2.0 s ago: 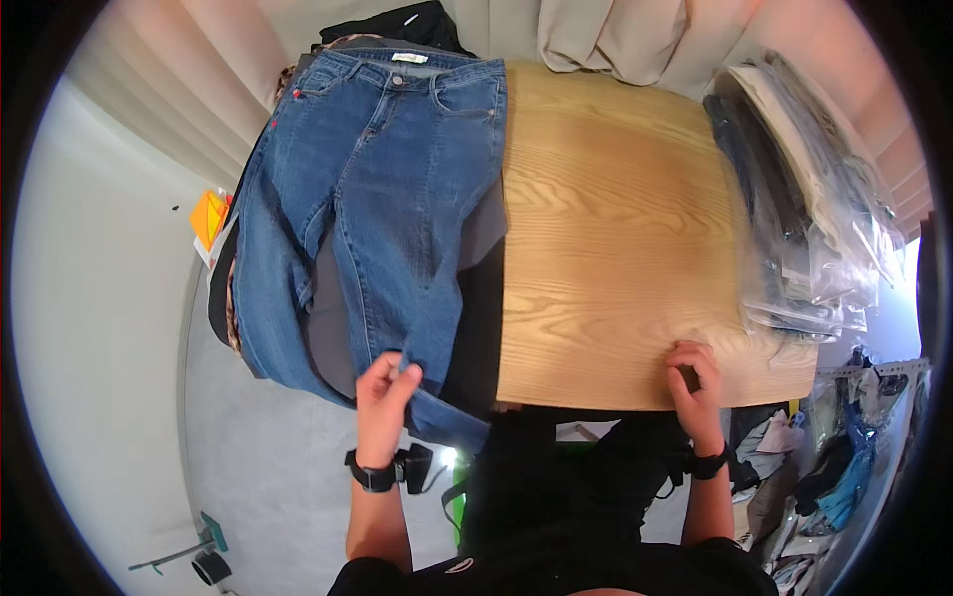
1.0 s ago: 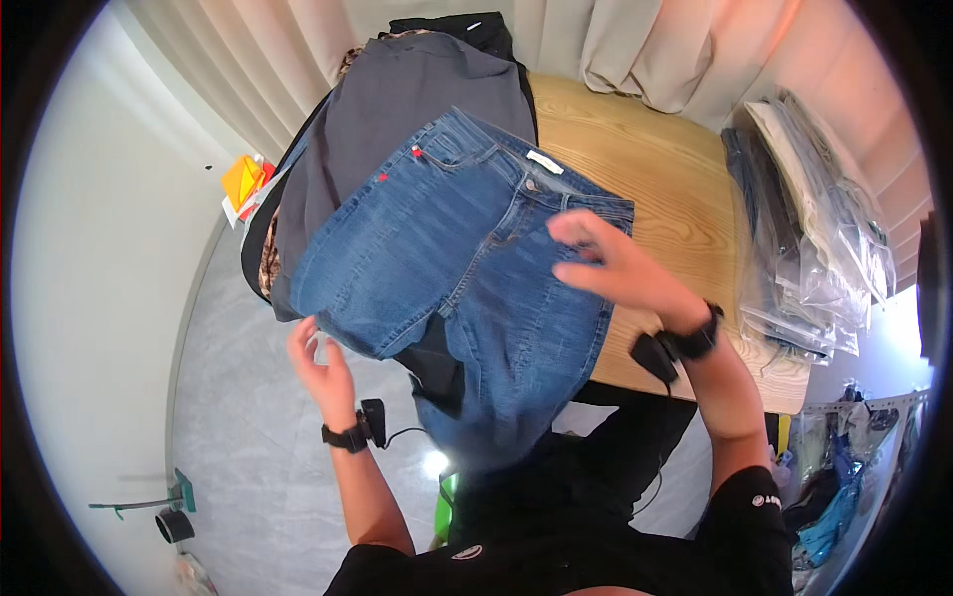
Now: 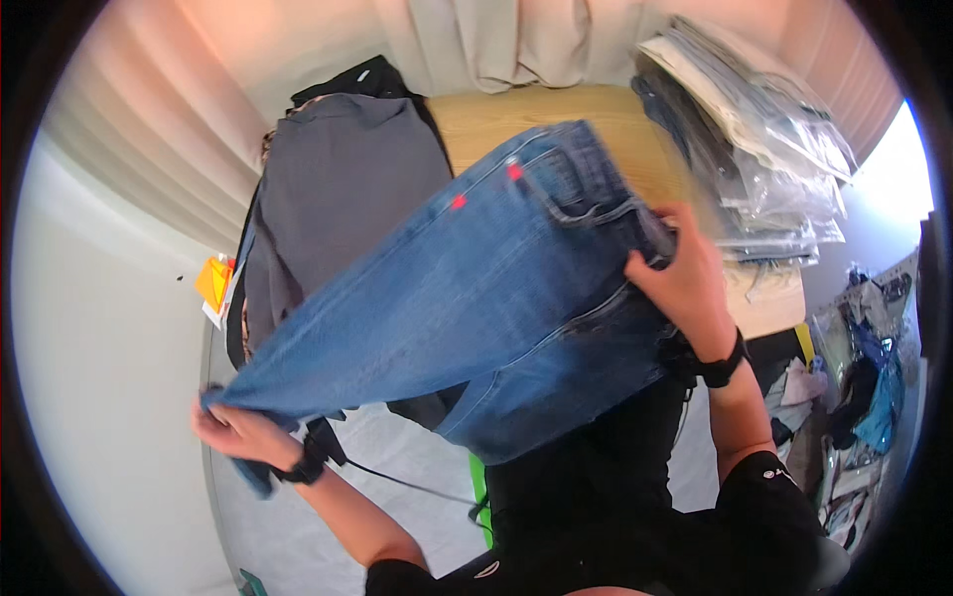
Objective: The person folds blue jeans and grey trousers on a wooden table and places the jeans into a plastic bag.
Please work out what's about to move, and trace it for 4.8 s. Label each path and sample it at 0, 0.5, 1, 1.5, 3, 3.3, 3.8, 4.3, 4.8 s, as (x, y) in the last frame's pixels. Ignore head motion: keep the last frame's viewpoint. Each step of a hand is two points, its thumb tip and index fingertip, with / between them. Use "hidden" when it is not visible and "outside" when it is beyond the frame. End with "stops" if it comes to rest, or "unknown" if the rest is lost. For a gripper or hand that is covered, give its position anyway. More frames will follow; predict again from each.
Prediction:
blue jeans: (476, 305) (539, 290) (517, 289) (519, 303) (527, 357) (485, 309) (468, 318) (462, 310) (453, 318)
left hand: (214, 400)/(205, 394) (302, 296)/(279, 282) (266, 376)/(262, 342) (335, 424)/(305, 415) (192, 499)/(170, 487) (214, 294)/(198, 284) (243, 362)/(250, 378) (242, 358)/(250, 364) (242, 371)/(226, 374)
right hand: (638, 249)/(659, 209) (712, 280)/(729, 252) (716, 281)/(728, 258) (757, 322)/(759, 292) (831, 299)/(822, 278) (750, 238)/(763, 216) (738, 261)/(743, 242) (736, 253)/(737, 242) (735, 246)/(739, 235)

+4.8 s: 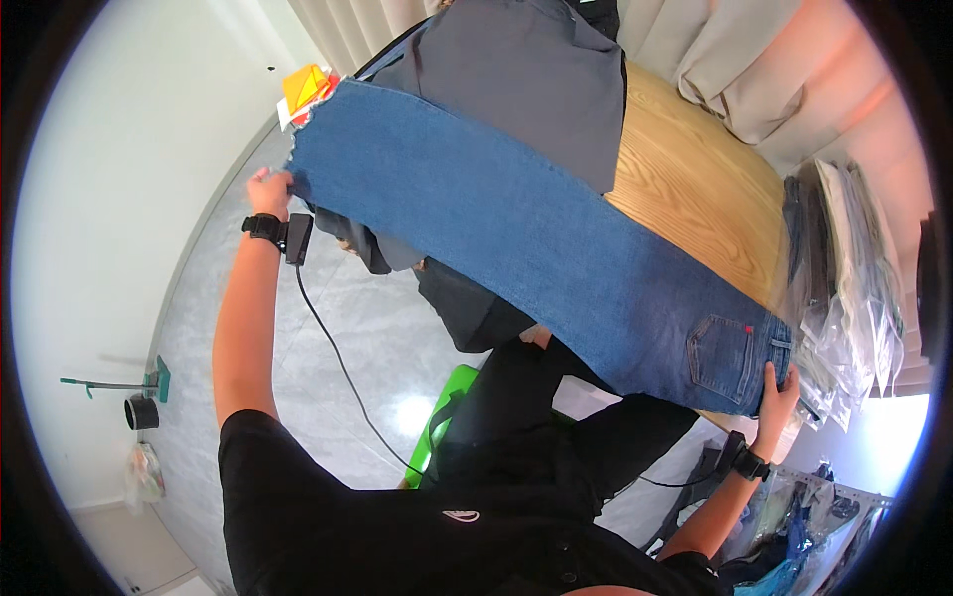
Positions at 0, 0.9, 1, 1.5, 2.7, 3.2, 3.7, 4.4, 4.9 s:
blue jeans: (543, 246) (573, 269) (577, 267) (581, 261) (565, 247) (568, 248) (560, 244) (629, 289) (632, 290)
left hand: (291, 170)/(272, 165) (403, 112)/(417, 94) (403, 109)/(413, 95) (394, 104)/(401, 81) (300, 166)/(308, 171) (300, 175)/(303, 184) (305, 147)/(321, 139) (505, 263)/(555, 232) (489, 282)/(540, 265)
right hand: (775, 362)/(781, 357) (775, 350)/(781, 348) (775, 350)/(781, 348) (773, 363)/(784, 358) (749, 388)/(744, 371) (750, 384)/(743, 369) (744, 391)/(740, 363) (731, 376)/(733, 355) (728, 375)/(730, 354)

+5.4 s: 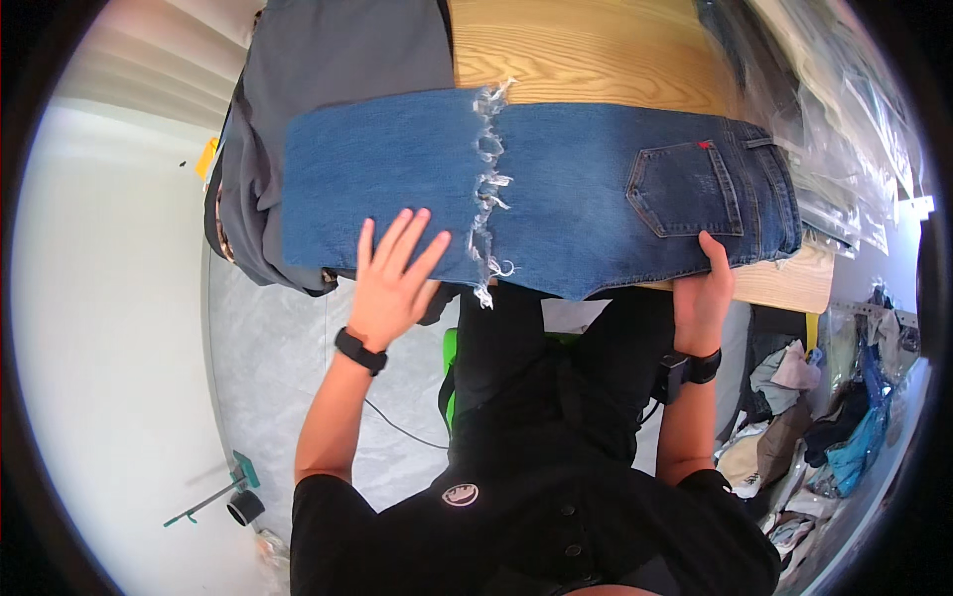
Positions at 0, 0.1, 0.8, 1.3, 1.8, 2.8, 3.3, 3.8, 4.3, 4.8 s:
blue jeans: (536, 194) (540, 192) (411, 181) (400, 189) (386, 194) (530, 153) (613, 127) (615, 129) (610, 130) (607, 132)
left hand: (433, 277)/(452, 234) (452, 282)/(469, 242) (484, 281)/(482, 248) (485, 277)/(481, 239) (275, 242)/(273, 230) (446, 247)/(425, 202) (556, 211)/(535, 148) (540, 206)/(535, 166) (558, 227)/(539, 174) (562, 237)/(539, 178)
right hand: (706, 234)/(712, 208) (705, 232)/(716, 206) (410, 251)/(372, 222) (387, 250)/(352, 222) (526, 296)/(517, 257) (560, 301)/(591, 226) (638, 243)/(661, 200) (644, 251)/(670, 204) (646, 246)/(671, 209) (641, 253)/(658, 222)

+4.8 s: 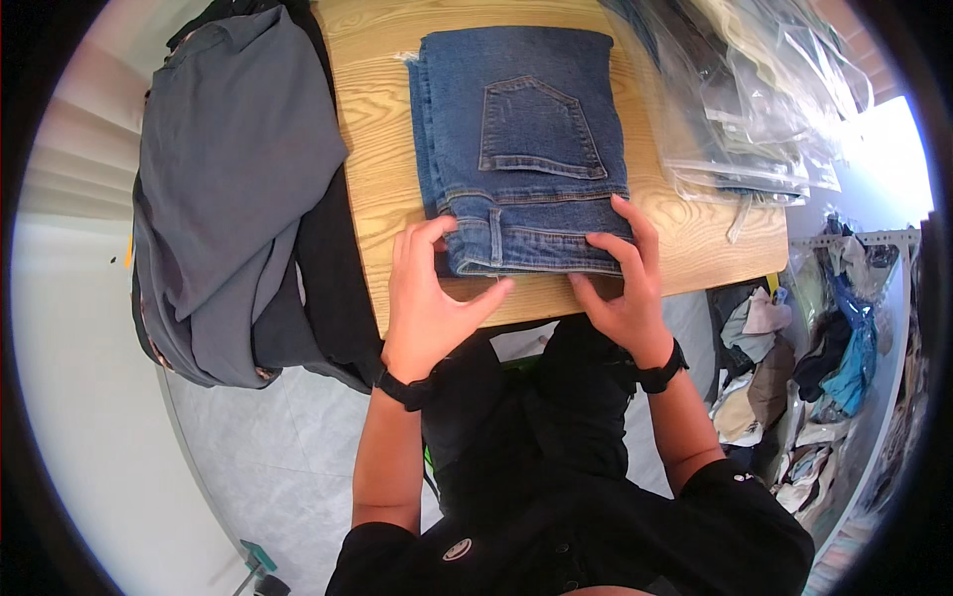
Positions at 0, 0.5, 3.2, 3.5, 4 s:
blue jeans: (521, 149) (519, 140) (523, 117) stops
left hand: (496, 276)/(456, 221) (484, 278)/(455, 223) (407, 243)/(378, 211) (403, 248)/(375, 217) (436, 247)/(409, 213)
right hand: (585, 270)/(597, 235) (665, 290)/(687, 260) unknown

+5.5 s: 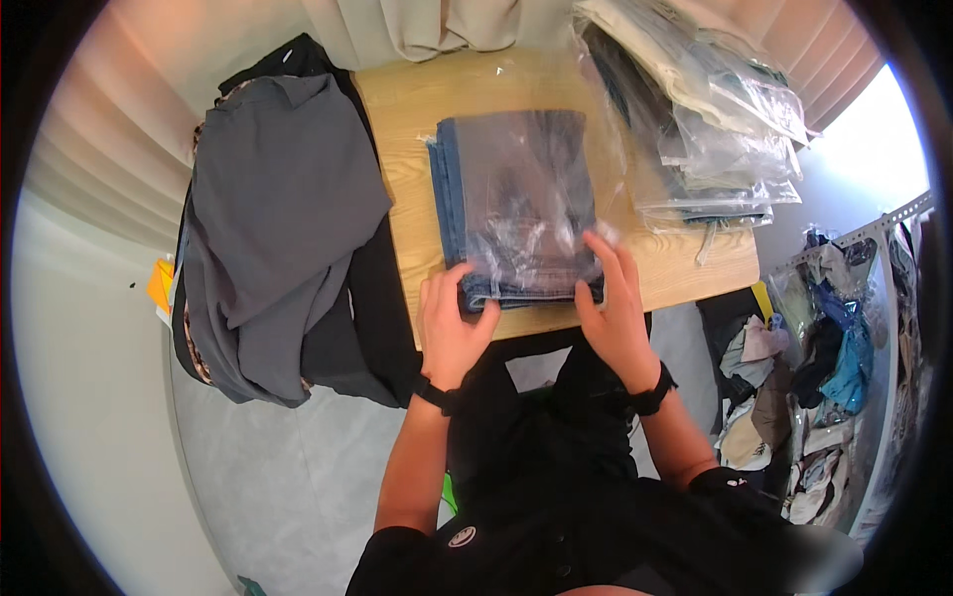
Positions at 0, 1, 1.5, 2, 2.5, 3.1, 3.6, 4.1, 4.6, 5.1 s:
blue jeans: (517, 206) (529, 314) (517, 350) (562, 340) (552, 317) (522, 317) (540, 283) (556, 246) (527, 178) (521, 159)
clear plastic bag: (539, 179) (519, 163) (519, 163) (519, 163) (501, 149) (485, 159) (493, 148) (494, 146) (486, 142) (496, 136)
left hand: (490, 300)/(474, 267) (521, 392)/(517, 365) (560, 456)/(566, 446) (430, 241)/(429, 232) (453, 226)/(453, 211) (460, 234)/(464, 222) (464, 207)/(465, 198) (464, 213)/(467, 204) (474, 223)/(467, 195) (541, 309)/(529, 303)
right hand: (595, 285)/(592, 243) (605, 384)/(590, 330) (585, 456)/(581, 379) (612, 444)/(608, 388) (609, 432)/(608, 370) (595, 427)/(588, 363) (600, 391)/(601, 328) (606, 349)/(631, 279) (576, 261)/(586, 187) (558, 252)/(582, 193)

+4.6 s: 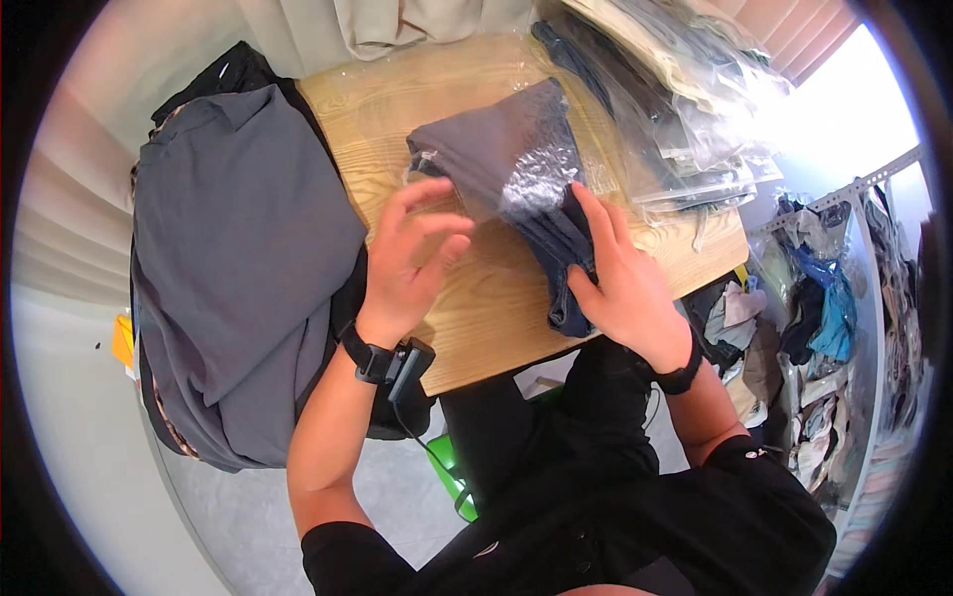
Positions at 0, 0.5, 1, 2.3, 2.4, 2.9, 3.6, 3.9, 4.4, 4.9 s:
blue jeans: (518, 182) (510, 159) (516, 169) (517, 206) (518, 208) (509, 189) (506, 182) (503, 173) (495, 160) (491, 152)
clear plastic bag: (476, 146) (483, 137) (481, 135) (487, 166) (488, 167) (488, 166) stops
left hand: (470, 241)/(461, 211) (554, 326)/(542, 322) (519, 320)/(525, 298) (516, 370)/(520, 309) (519, 368)/(524, 307) (517, 369)/(520, 310) (520, 369)/(532, 294) (521, 369)/(539, 290) stops
right hand: (586, 270)/(591, 188) (563, 261)/(585, 195) (570, 263)/(592, 196) (570, 330)/(562, 266) (570, 336)/(560, 266) (581, 302)/(594, 275) (570, 285)/(585, 286) (566, 288)/(573, 272) (561, 285)/(559, 250) (557, 280)/(553, 238)

